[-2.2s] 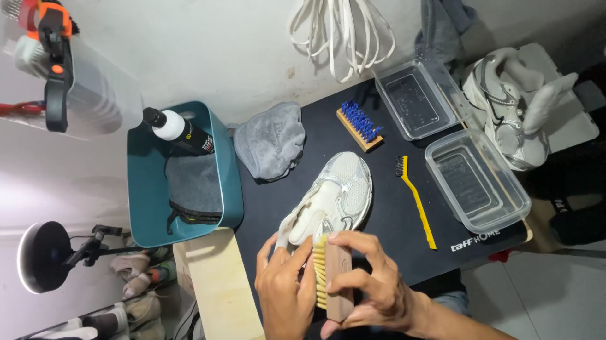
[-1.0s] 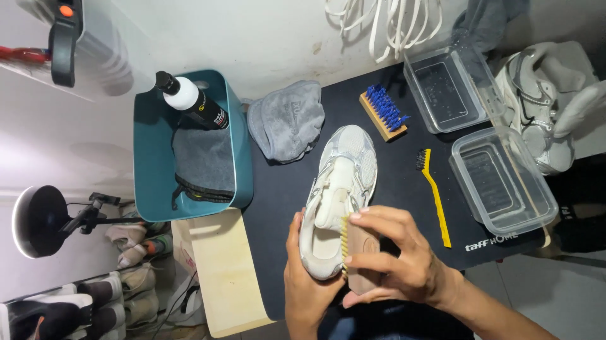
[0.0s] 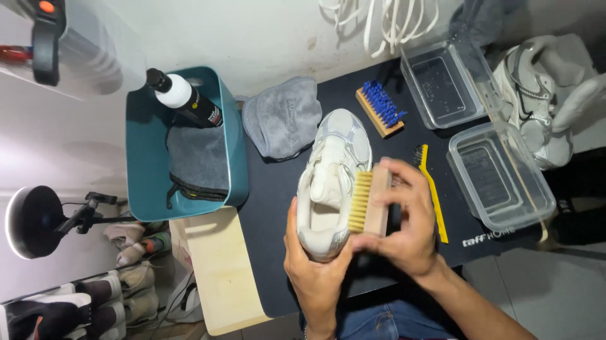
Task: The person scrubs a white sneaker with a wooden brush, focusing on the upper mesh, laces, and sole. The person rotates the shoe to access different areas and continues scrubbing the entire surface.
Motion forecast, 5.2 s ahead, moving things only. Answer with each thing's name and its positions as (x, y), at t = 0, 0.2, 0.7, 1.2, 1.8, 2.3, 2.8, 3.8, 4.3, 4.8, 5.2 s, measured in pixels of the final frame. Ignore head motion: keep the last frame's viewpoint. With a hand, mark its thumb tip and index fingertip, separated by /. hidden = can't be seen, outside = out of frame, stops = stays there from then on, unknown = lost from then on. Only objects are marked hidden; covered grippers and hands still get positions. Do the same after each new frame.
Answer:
white and silver sneaker: (334, 183) (331, 180) (344, 178) (350, 187) (375, 197) (367, 212) (364, 209) (378, 237) (352, 236) (354, 238) (339, 220)
wooden brush with yellow bristles: (371, 201) (348, 273) (389, 202) (381, 277) (407, 296) (538, 184) (502, 176) (547, 176) (448, 226) (456, 276) (436, 226)
left hand: (353, 235)/(292, 203) (340, 228)/(290, 201) (351, 244)/(337, 224) (356, 225)/(347, 244) (395, 213)/(380, 256) (388, 245)/(369, 275) (417, 276)/(378, 276) (449, 283)/(392, 276) (429, 258)/(391, 260) (445, 268)/(405, 256) (432, 263)/(396, 261)
right hand: (354, 248)/(378, 199) (337, 335)/(355, 280) (381, 249)/(397, 200) (355, 327)/(384, 289) (372, 334)/(398, 314) (525, 228)/(534, 179) (487, 220)/(496, 170) (518, 220)/(569, 157) (437, 283)/(469, 218) (454, 339)/(470, 270) (415, 275)/(430, 218)

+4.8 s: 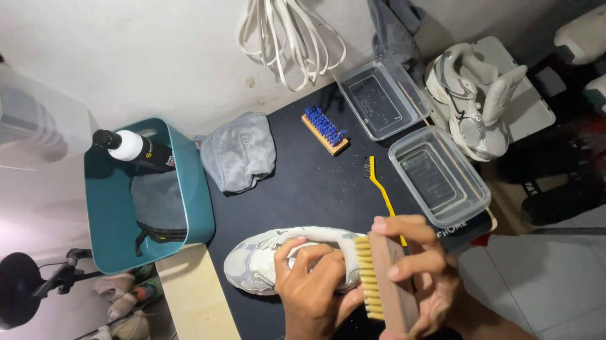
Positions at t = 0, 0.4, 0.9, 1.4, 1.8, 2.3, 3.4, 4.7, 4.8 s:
white and silver sneaker: (295, 259) (288, 243) (280, 243) (283, 245) (284, 245) (281, 247) (285, 260) (301, 250) (302, 250)
wooden brush with yellow bristles: (385, 280) (368, 236) (357, 253) (343, 291) (343, 301) (344, 257) (374, 257) (379, 276) (369, 307)
left hand: (375, 275)/(347, 269) (374, 271)/(346, 274) (340, 260)/(334, 265) (341, 279)/(327, 270) (331, 283)/(322, 267) (344, 295)/(327, 270) (342, 295)/(322, 294) (350, 287)/(335, 280) (347, 286)/(336, 279)
right hand: outside/(397, 273) (355, 285)/(363, 229) (335, 294)/(347, 247) (322, 330)/(326, 280) outside/(326, 295) (319, 306)/(332, 250) (369, 314)/(387, 257) (372, 328)/(388, 283) outside/(367, 329)

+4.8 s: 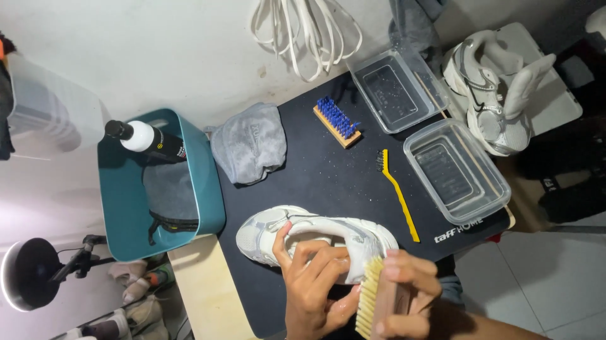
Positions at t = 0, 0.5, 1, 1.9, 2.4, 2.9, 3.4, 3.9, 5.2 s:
white and silver sneaker: (313, 243) (311, 244) (307, 250) (307, 255) (302, 251) (316, 237) (314, 235) (314, 239) (285, 264)
wooden brush with yellow bristles: (381, 302) (377, 230) (391, 282) (367, 257) (375, 254) (371, 300) (406, 227) (396, 273) (332, 284)
left hand: (359, 281)/(347, 273) (366, 287)/(349, 281) (353, 305)/(338, 290) (352, 318)/(332, 303) (340, 301)/(325, 290) (350, 295)/(357, 264) (369, 264)/(356, 259) (374, 278)/(359, 268) outside/(311, 335)
right hand: outside/(378, 324) (383, 263)/(372, 227) (437, 329)/(393, 289) (406, 288)/(363, 259) (391, 300)/(379, 252) (366, 331)/(357, 329) (401, 271)/(417, 232) (389, 325)/(395, 283) (345, 332)/(335, 288)

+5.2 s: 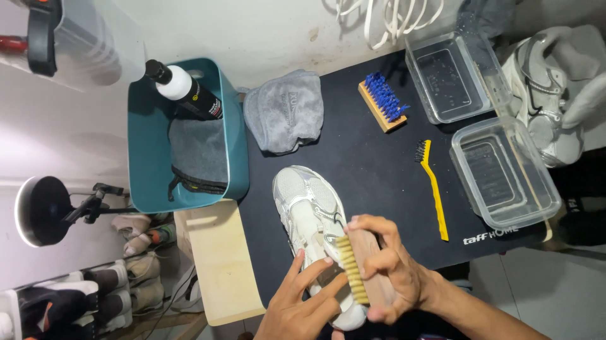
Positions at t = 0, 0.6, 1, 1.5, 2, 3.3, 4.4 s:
white and silver sneaker: (315, 241) (318, 239) (351, 222) (347, 227) (350, 228) (334, 222) (330, 221)
wooden brush with yellow bristles: (364, 268) (393, 216) (377, 268) (406, 186) (402, 183) (384, 208) (428, 200)
left hand: (345, 326)/(333, 316) (342, 307)/(346, 279) (342, 297)/(344, 275) (328, 299)/(339, 274) (325, 301)/(345, 276) (320, 290)/(332, 266) (288, 280)/(302, 262)
right hand: (374, 318)/(366, 272) (411, 236)/(398, 210) (361, 318)/(373, 277) (386, 218)/(404, 180) (373, 205)/(395, 178) (363, 242)/(376, 207) (458, 218)/(435, 193)

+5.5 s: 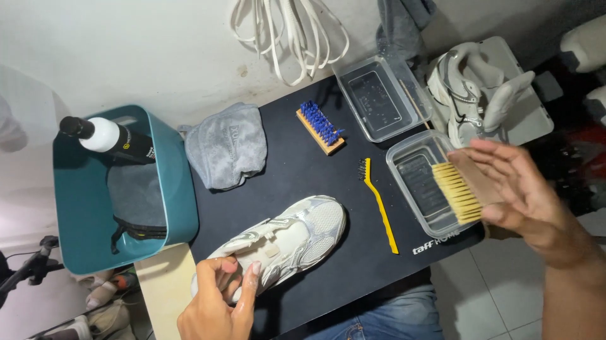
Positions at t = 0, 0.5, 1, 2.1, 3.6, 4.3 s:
wooden brush with yellow bristles: (468, 187) (439, 187) (441, 187) (340, 200) (329, 242) (334, 245)
left hand: (253, 266)/(232, 273) (250, 274)/(233, 268) (255, 275)/(239, 250) (276, 237)/(287, 232) (257, 219)/(296, 223) (260, 213)/(289, 217)
right hand: (486, 212)/(475, 144) (447, 217)/(417, 167) (450, 220)/(420, 169) (327, 230)/(326, 184) (323, 283)/(324, 226) (329, 280)/(336, 230)

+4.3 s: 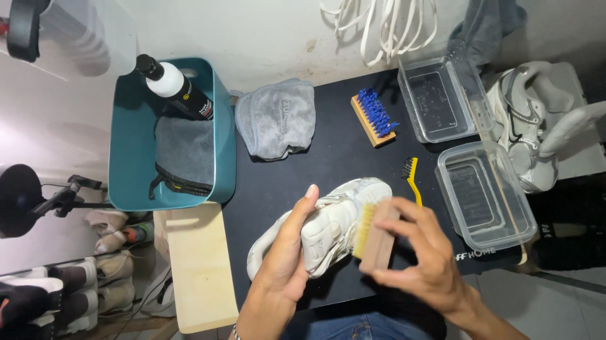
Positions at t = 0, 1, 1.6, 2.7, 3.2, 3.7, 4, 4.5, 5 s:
white and silver sneaker: (320, 229) (321, 250) (321, 244) (326, 259) (321, 257) stops
wooden brush with yellow bristles: (376, 236) (400, 204) (403, 202) (380, 269) (416, 202) (399, 234) (428, 214) (426, 228) (428, 229)
left hand: (317, 187)/(341, 199) (329, 227)/(364, 228) (311, 212)/(367, 214) (323, 247)/(352, 244) (322, 254)/(337, 252) (313, 240)/(371, 242) (298, 243)/(358, 237) unknown
right hand: (363, 270)/(383, 221) (381, 238)/(401, 182) (385, 237)/(408, 184) (374, 314)/(371, 255) (394, 239)/(422, 178) (386, 265)/(410, 221) (396, 251)/(448, 202) (417, 281)/(456, 216) (401, 279)/(444, 227)

